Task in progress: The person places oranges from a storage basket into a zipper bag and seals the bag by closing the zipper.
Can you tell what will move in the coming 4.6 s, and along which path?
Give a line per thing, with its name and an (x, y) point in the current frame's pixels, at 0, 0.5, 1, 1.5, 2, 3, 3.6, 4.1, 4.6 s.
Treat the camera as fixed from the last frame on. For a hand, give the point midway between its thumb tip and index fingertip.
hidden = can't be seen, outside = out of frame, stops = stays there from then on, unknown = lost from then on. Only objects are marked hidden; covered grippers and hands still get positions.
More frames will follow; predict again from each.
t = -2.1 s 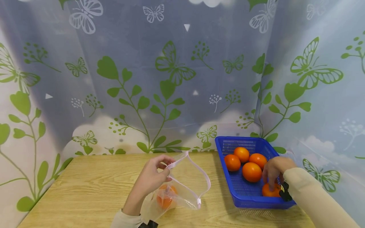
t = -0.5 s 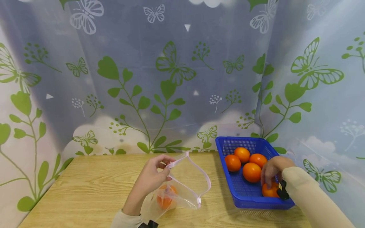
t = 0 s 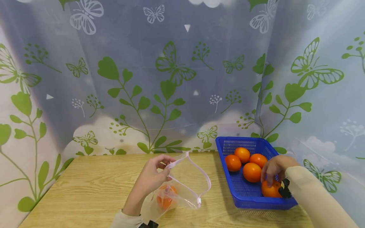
orange: (272, 188) (267, 183) (262, 176) (254, 174) (250, 172) (236, 169) (225, 168) (212, 171) (200, 174)
right hand: (262, 179) (257, 172) (253, 168) (247, 166) (243, 165) (230, 164) (221, 163) (209, 165) (200, 170)

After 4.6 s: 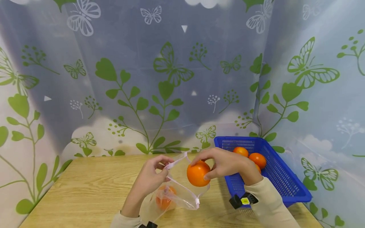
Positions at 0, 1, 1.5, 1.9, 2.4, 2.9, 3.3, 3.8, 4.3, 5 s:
clear zipper bag: (177, 187) (173, 188) (172, 186) (169, 184) (164, 183) (164, 185) (166, 187) stops
orange: (198, 174) (186, 171) (180, 184) (177, 185) (162, 187) (163, 190) (163, 193) stops
orange: (165, 198) (165, 198) (162, 200) (158, 201) (144, 204) (143, 205) stops
left hand: (173, 164) (173, 163) (171, 160) (166, 157) (162, 153) (163, 155) stops
right hand: (198, 170) (185, 169) (184, 165) (184, 169) (180, 172) (183, 173) (185, 172) (187, 172) (187, 171) (189, 169)

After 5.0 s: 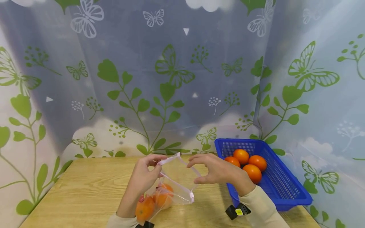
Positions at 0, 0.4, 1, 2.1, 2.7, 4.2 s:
right hand: (190, 171) (192, 171) (193, 170) (211, 164) (227, 165) (240, 165)

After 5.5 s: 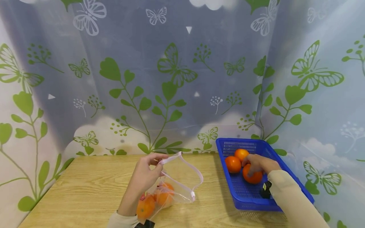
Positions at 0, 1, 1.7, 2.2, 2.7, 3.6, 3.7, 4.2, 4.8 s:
orange: (252, 174) (250, 168) (240, 164) (227, 169) (214, 182) (214, 200) (215, 200) (221, 196) (219, 188)
right hand: (242, 167) (243, 165) (233, 159) (221, 164) (209, 175) (207, 190) (208, 190) (214, 187) (213, 179)

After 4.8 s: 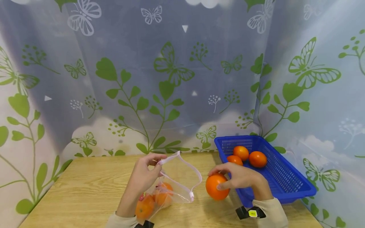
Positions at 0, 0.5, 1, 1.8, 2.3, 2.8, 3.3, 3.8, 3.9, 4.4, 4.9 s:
orange: (217, 187) (214, 179) (210, 173) (201, 171) (194, 174) (191, 178) (189, 182) (188, 184) (187, 184) (183, 192) (179, 192)
right hand: (212, 178) (210, 171) (208, 166) (199, 165) (193, 169) (190, 173) (188, 177) (185, 180) stops

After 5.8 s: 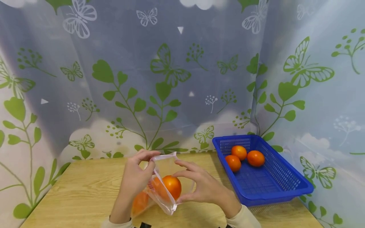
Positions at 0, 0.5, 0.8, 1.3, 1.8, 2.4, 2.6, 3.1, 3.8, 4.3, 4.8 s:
clear zipper bag: (161, 187) (165, 190) (167, 191) (169, 193) stops
orange: (169, 188) (172, 190) (172, 191) (173, 192) stops
orange: (140, 202) (141, 204) (142, 205) (143, 205) (146, 205) stops
left hand: (159, 155) (165, 158) (166, 160) (167, 165) (171, 166) (172, 166) (171, 166) (174, 166) (175, 167) stops
right hand: (176, 185) (180, 184) (183, 182) (186, 178) (191, 173) (202, 164) (205, 160) (210, 155) (217, 151) (224, 149) (228, 150)

